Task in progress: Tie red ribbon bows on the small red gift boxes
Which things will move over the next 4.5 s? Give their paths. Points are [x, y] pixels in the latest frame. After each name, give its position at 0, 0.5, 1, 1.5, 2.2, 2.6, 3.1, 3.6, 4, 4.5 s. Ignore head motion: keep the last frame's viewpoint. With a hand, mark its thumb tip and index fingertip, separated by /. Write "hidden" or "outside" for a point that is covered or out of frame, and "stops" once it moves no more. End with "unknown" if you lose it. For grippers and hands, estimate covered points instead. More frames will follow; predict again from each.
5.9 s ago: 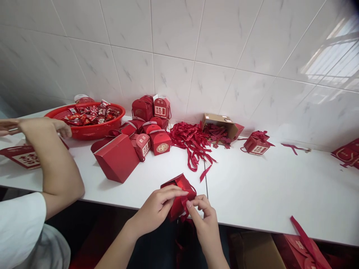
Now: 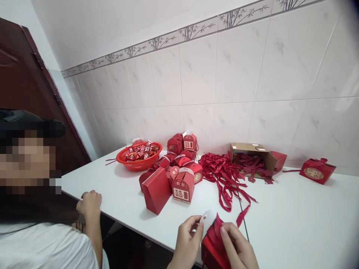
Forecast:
shiny red gift box with cord handles: [214, 245] [217, 250] [222, 256] [226, 247] [223, 240] [223, 238] [225, 241] stops
red satin ribbon: [219, 226] [214, 223] [212, 227] [202, 212] [239, 238] [247, 238] [258, 244] [241, 239] [243, 228] [232, 203]
left hand: [206, 221]/[209, 219] [205, 222]/[207, 215] [207, 225]/[206, 213] [180, 208]/[178, 197] [204, 222]/[202, 228] [207, 211]/[213, 212] [212, 212]/[212, 215] [186, 201]/[189, 202] [196, 181]/[198, 179] [228, 189]/[230, 192]
right hand: [217, 228]/[216, 240] [216, 219]/[222, 237] [214, 220]/[221, 238] [258, 233]/[256, 227] [253, 248]/[244, 242] [270, 242]/[264, 239] [284, 265]/[300, 249] [285, 261]/[286, 260] [294, 214]/[291, 211] [236, 187]/[231, 190]

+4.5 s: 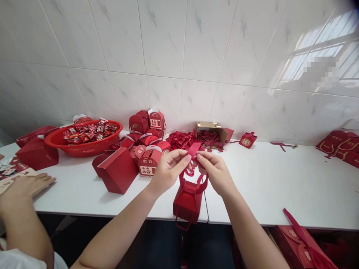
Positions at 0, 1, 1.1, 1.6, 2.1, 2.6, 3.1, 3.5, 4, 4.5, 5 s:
shiny red gift box with cord handles: [188, 201] [188, 201] [188, 201] [188, 201] [188, 201] [196, 203] [192, 199] [192, 202] [191, 203] [189, 202] [188, 196]
red satin ribbon: [194, 168] [184, 165] [190, 173] [191, 188] [195, 190] [193, 184] [191, 180] [195, 179] [191, 182] [188, 184] [188, 185]
left hand: [191, 156]/[193, 160] [175, 170]/[179, 169] [157, 179]/[159, 175] [174, 194]/[172, 191] [177, 210]/[176, 214] [191, 199]/[195, 204] [188, 198]/[198, 193] [193, 198]/[200, 202] [193, 197]/[198, 198] [184, 196]/[188, 198] [185, 190]/[181, 191]
right hand: [198, 155]/[193, 159] [219, 175]/[211, 170] [235, 187]/[231, 182] [217, 197]/[214, 186] [217, 201]/[222, 208] [198, 196]/[196, 203] [194, 196]/[194, 202] [201, 202]/[204, 203] [196, 200]/[195, 203] [200, 201]/[200, 204] [210, 200]/[211, 204]

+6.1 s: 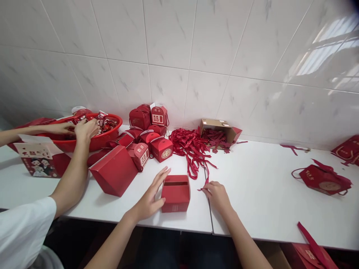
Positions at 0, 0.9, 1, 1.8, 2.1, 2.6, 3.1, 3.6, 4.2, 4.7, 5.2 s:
red gift box with rectangular label: [176, 194] [181, 193] [181, 193] [181, 195] [181, 194] [181, 194] [181, 194] [181, 194] [182, 198] [180, 203] [182, 206]
red satin ribbon: [206, 182] [208, 192] [208, 192] [207, 194] [207, 197] [207, 197] [207, 196] [207, 196] [192, 189] [180, 183] [200, 221]
left hand: [162, 194]/[169, 171] [189, 194]/[196, 185] [189, 194]/[196, 186] [188, 195]/[197, 186] [188, 195]/[196, 187] [188, 195]/[196, 187] [189, 196]/[195, 192] [187, 192]/[193, 192] [175, 183]/[169, 174] [172, 184]/[174, 176] [174, 189]/[177, 178]
right hand: [206, 188]/[202, 190] [202, 201]/[204, 208] [202, 200]/[204, 207] [200, 198]/[201, 205] [201, 198]/[202, 206] [199, 200]/[202, 207] [196, 195]/[200, 203] [197, 192]/[196, 190] unknown

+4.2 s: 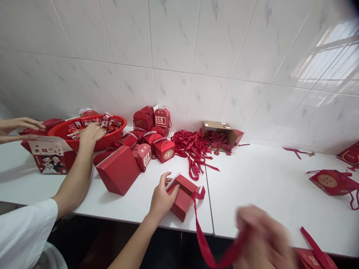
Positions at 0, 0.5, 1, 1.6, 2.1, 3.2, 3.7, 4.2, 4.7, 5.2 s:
red gift box with rectangular label: [183, 197] [182, 201] [184, 204] [183, 204] [186, 202] stops
red satin ribbon: [193, 188] [182, 182] [200, 220] [173, 184] [187, 187] [190, 190] [201, 189] [200, 166] [190, 181] [195, 190]
left hand: [177, 183]/[172, 173] [174, 183]/[176, 176] [176, 188]/[179, 178] [163, 183]/[161, 190] [176, 184]/[177, 177] [167, 183]/[171, 182] [155, 155]/[160, 153] [183, 163]/[186, 168] [181, 166]/[183, 190] [151, 188]/[153, 188]

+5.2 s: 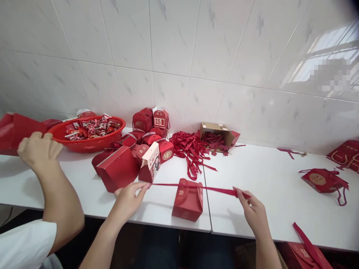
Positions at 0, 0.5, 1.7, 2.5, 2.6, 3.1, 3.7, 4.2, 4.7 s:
red gift box with rectangular label: [187, 200] [191, 202] [194, 217] [187, 210] [193, 210] [253, 142] stops
red satin ribbon: [194, 187] [191, 191] [196, 205] [188, 201] [195, 199] [257, 137] stops
red satin ribbon: hidden hidden hidden [192, 170] [192, 170] [193, 168] [186, 217] [178, 215] [185, 239]
red gift box with round gold emblem: [165, 151] [165, 151] [165, 151] [165, 151] [165, 151] [165, 151] [165, 151] [166, 146] [181, 168]
left hand: [152, 186]/[153, 187] [186, 189]/[181, 188] [186, 206]/[199, 206] [166, 183]/[167, 175] [165, 182]/[165, 176] [195, 183]/[197, 182] [182, 225]/[183, 230] [177, 151]/[170, 139] [179, 168]/[180, 151]
right hand: [237, 192]/[231, 189] [205, 193]/[205, 180] [195, 210]/[196, 215] [193, 235]/[197, 188] [201, 217]/[206, 183] [209, 194]/[209, 187] [217, 191]/[216, 188] [226, 212]/[219, 201] [220, 212]/[218, 204]

